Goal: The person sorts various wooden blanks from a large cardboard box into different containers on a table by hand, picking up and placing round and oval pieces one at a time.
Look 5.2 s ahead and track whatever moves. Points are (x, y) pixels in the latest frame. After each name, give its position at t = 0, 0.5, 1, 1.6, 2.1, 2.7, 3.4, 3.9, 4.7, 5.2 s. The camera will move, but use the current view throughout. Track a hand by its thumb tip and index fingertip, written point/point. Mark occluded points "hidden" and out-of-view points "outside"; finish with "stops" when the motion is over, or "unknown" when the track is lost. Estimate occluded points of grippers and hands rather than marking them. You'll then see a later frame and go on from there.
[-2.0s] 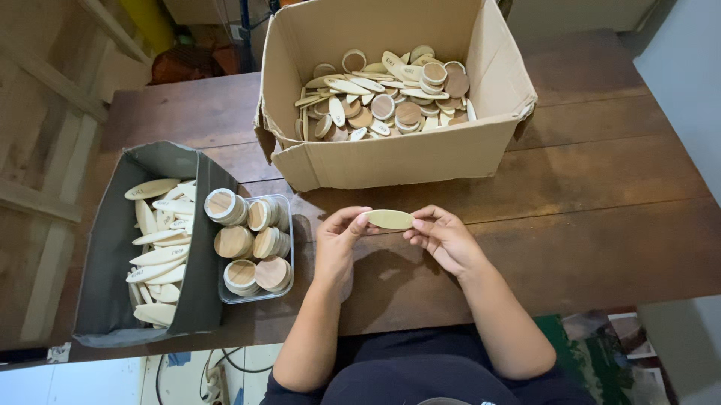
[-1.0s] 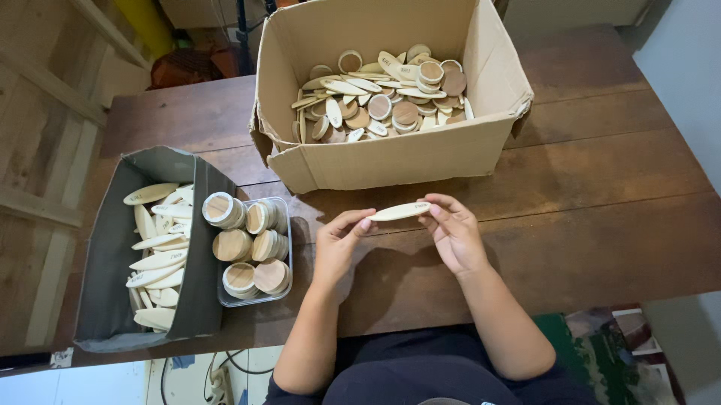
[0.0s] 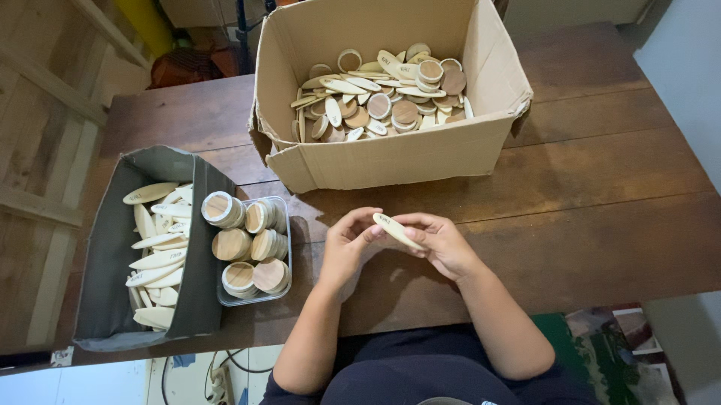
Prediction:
pale oval wooden blank: (398, 232) (397, 217) (397, 218) (334, 221) (134, 250) hidden hidden hidden (153, 247) (153, 247)
round wooden disc with striped center: hidden hidden hidden hidden hidden hidden hidden hidden (388, 84) (385, 195)
left hand: (383, 225)/(380, 208) (371, 218)/(369, 213) (366, 216)/(369, 208) (293, 223)/(291, 217) (91, 252)/(105, 249) (268, 146)/(265, 143) (331, 107)/(329, 108) (342, 119)/(341, 108) (374, 71)/(378, 63) (367, 186)/(374, 178)
right hand: (402, 231)/(392, 219) (427, 210)/(420, 212) (419, 217)/(420, 198) (431, 226)/(421, 219) (407, 262)/(401, 261) (400, 238)/(396, 231) (396, 139)/(396, 129) (397, 139)/(396, 133) (398, 79)/(396, 72) (396, 193)/(392, 185)

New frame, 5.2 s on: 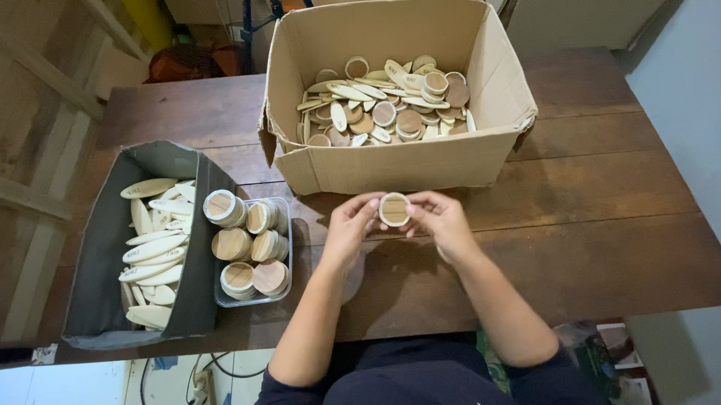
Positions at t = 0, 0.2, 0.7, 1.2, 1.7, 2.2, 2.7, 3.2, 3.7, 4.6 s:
round wooden disc with striped center: (394, 209) (394, 222) (392, 228) (399, 225) (404, 227) (391, 220) (393, 224) (394, 223) (396, 227) (214, 261)
left hand: (378, 200)/(384, 192) (381, 218)/(383, 208) (378, 220)/(378, 213) (387, 226)/(388, 213) (395, 236)/(389, 224) (379, 222)/(378, 205) (372, 217)/(377, 212) (384, 230)/(378, 214) (387, 236)/(383, 216) (210, 275)/(212, 273)
right hand: (406, 208)/(402, 199) (405, 221)/(404, 212) (407, 224)/(403, 225) (410, 218)/(403, 206) (419, 212)/(400, 216) (403, 230)/(399, 208) (399, 231)/(402, 221) (410, 222)/(411, 200) (410, 222)/(412, 204) (413, 225)/(412, 211)

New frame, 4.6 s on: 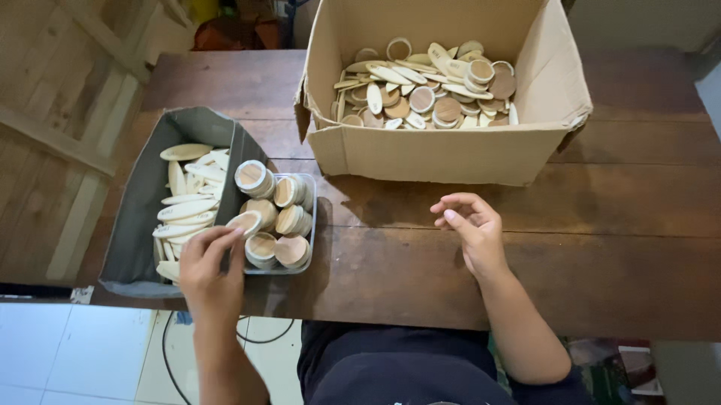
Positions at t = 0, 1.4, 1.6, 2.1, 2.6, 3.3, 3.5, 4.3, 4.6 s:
round wooden disc with striped center: (244, 224) hidden hidden hidden hidden hidden (263, 245) stops
pale oval wooden blank: hidden hidden hidden hidden hidden (460, 82) (460, 93) (420, 213) (422, 215)
left hand: (240, 236)/(242, 234) (423, 96)/(423, 100) (434, 101)/(430, 98) (428, 140)/(419, 134) (428, 139)/(421, 137) (454, 56)/(458, 70) (467, 77)/(463, 76) (413, 208)/(406, 188) (402, 204)/(403, 193)
right hand: (445, 212)/(446, 198) (454, 106)/(450, 98) (466, 99)/(474, 97) (501, 135)/(487, 130) (481, 137)/(480, 138) (470, 65)/(470, 75) (471, 72)/(471, 84) (427, 236)/(421, 212) (434, 233)/(429, 214)

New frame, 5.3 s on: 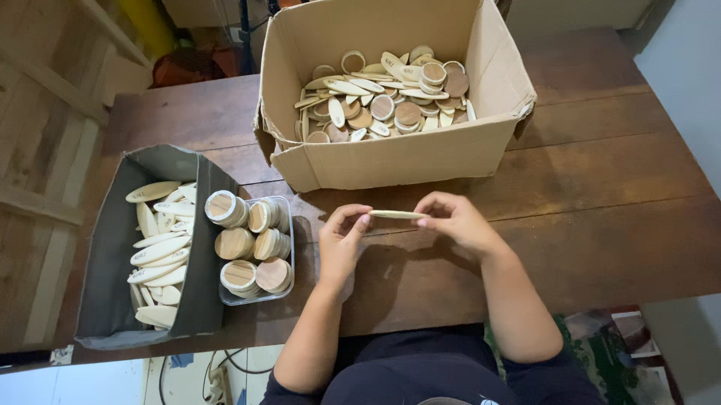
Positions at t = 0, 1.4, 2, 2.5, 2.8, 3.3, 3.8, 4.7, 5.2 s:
pale oval wooden blank: (398, 215) (408, 206) (403, 232) (392, 212) (395, 210) (400, 207) (400, 216) (172, 232) (172, 232)
left hand: (370, 216)/(371, 211) (398, 231)/(390, 217) (382, 221)/(383, 210) (364, 213)/(369, 206) (365, 214)/(372, 206) (370, 218)/(374, 207) (370, 217)/(370, 207) (116, 232)/(125, 222) (215, 156)/(217, 144)
right hand: (415, 227)/(413, 213) (410, 208)/(419, 179) (396, 226)/(391, 212) (414, 215)/(411, 206) (417, 215)/(415, 204) (424, 204)/(427, 185) (438, 194)/(435, 181) (436, 236)/(430, 237) (420, 228)/(411, 225)

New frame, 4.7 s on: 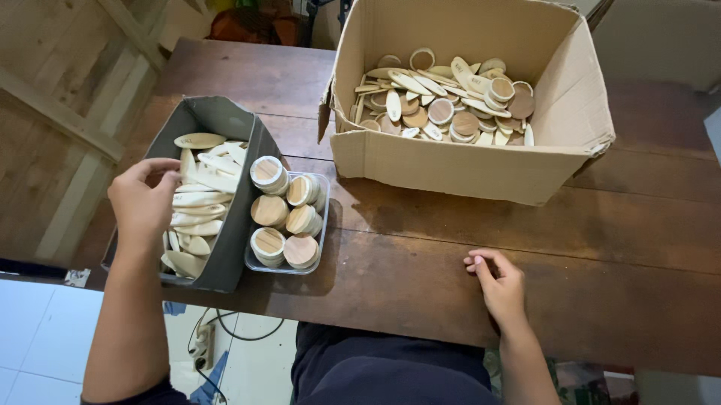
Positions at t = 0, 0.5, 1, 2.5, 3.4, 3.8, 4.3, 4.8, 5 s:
round wooden disc with pale center: (370, 126) (370, 126) hidden (460, 84) (435, 226) (442, 226) (436, 225) stops
left hand: (175, 176)/(184, 169) (294, 126)/(299, 115) (420, 107)/(417, 106) (457, 74)/(452, 75) (429, 220)/(430, 212) (435, 227)/(438, 217) (427, 221)/(428, 212) (438, 230)/(435, 209) (438, 228)/(437, 210)
right hand: (477, 257)/(470, 256) (471, 246)/(462, 240) (474, 119)/(468, 111) (474, 96)/(472, 92) (454, 226)/(450, 223) (457, 225)/(453, 222) (453, 231)/(452, 225) (428, 250)/(443, 210) (429, 250)/(442, 211)

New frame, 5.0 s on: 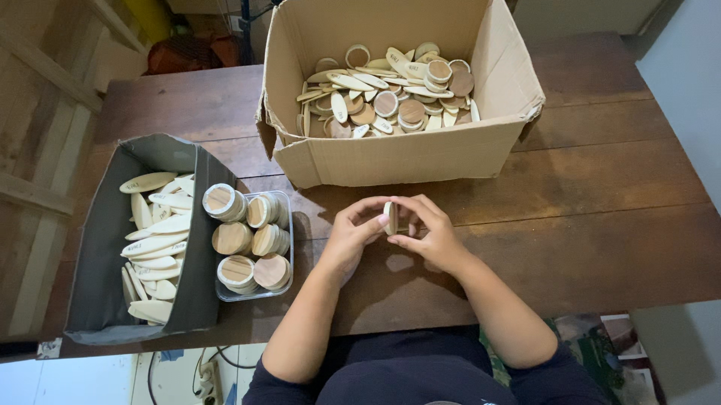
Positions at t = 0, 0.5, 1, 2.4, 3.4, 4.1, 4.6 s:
round wooden disc with pale center: (391, 218) (394, 218) (395, 218) (392, 213) (219, 237) (226, 234) hidden
left hand: (391, 216)/(389, 198) (377, 211)/(388, 200) (382, 210)/(388, 199) (380, 212)/(380, 201) (212, 251)/(218, 246) (214, 213)/(229, 202) (370, 96)/(369, 97)
right hand: (388, 239)/(392, 199) (392, 237)/(398, 200) (394, 238)/(401, 202) (402, 226)/(399, 215) (421, 241)/(414, 237) (415, 240)/(406, 240) (398, 87)/(399, 88)

